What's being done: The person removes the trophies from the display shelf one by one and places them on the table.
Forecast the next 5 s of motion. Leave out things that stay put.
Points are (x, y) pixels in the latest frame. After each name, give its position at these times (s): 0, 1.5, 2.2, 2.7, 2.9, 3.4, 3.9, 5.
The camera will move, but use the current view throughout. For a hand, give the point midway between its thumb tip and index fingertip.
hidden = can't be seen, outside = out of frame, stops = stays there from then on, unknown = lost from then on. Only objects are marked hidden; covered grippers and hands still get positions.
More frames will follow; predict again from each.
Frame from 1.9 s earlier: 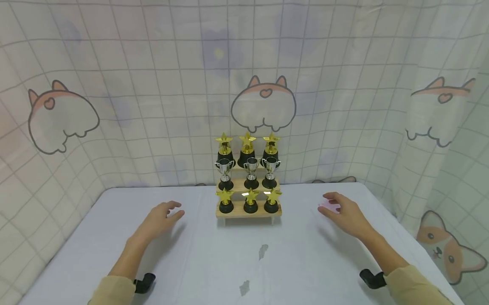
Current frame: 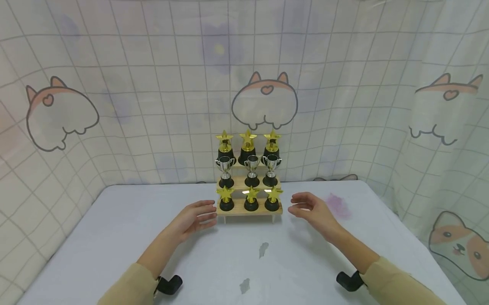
small gold star trophy with black base: (272, 199) (272, 200) (271, 200) (271, 200) (270, 200) (270, 200) (268, 204) (247, 229)
right hand: (288, 201) (270, 198) (270, 200) (269, 202) (269, 202) (269, 202) (267, 204) (245, 226)

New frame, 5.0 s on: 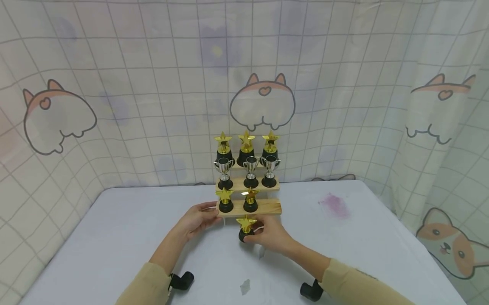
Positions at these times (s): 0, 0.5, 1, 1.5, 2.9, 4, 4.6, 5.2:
small gold star trophy with black base: (246, 230) (238, 235) (229, 236) stops
right hand: (245, 226) (237, 233) (230, 236) (226, 236) (249, 214) (250, 201) stops

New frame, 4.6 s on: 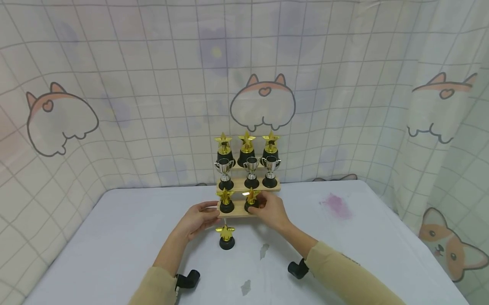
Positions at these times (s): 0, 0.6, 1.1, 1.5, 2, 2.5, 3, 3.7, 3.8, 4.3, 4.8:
small gold star trophy with black base: (251, 201) (253, 201) (253, 204) (254, 211) (252, 220) (250, 229) (251, 234) stops
right hand: (250, 202) (252, 203) (253, 207) (253, 214) (250, 223) (249, 230) (250, 233) (250, 231) (250, 231) (250, 231) (256, 228)

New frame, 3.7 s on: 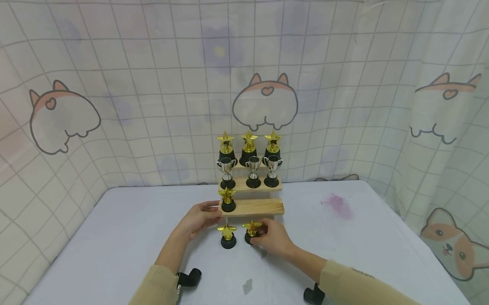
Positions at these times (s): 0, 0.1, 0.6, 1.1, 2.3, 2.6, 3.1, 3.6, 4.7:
right hand: (252, 231) (251, 231) (251, 231) (257, 228) (240, 203) (233, 201) (230, 202) (227, 201) (234, 202)

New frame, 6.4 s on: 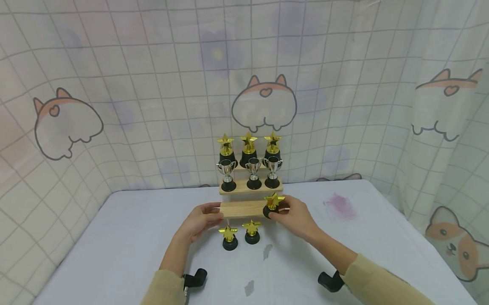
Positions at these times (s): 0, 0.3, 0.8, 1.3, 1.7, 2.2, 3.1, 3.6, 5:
small gold star trophy with black base: (272, 205) (276, 211) (276, 220) (273, 226) stops
right hand: (271, 207) (274, 212) (274, 222) (271, 227) (270, 229) (270, 228) (282, 195) (274, 175) (269, 175)

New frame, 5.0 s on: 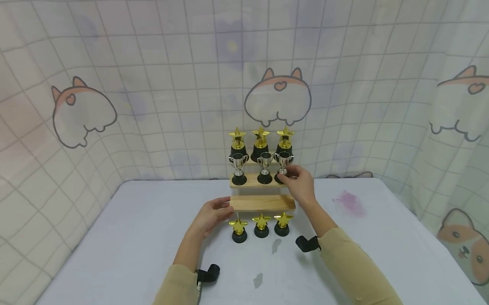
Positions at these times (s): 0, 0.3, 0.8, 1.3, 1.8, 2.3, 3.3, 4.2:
silver cup trophy with black base: (283, 168) (284, 168) (286, 169) (284, 179) (280, 189) (275, 196) (256, 224) (243, 242)
right hand: (279, 171) (281, 171) (283, 173) (281, 182) (277, 192) (272, 198) (253, 226) (242, 244)

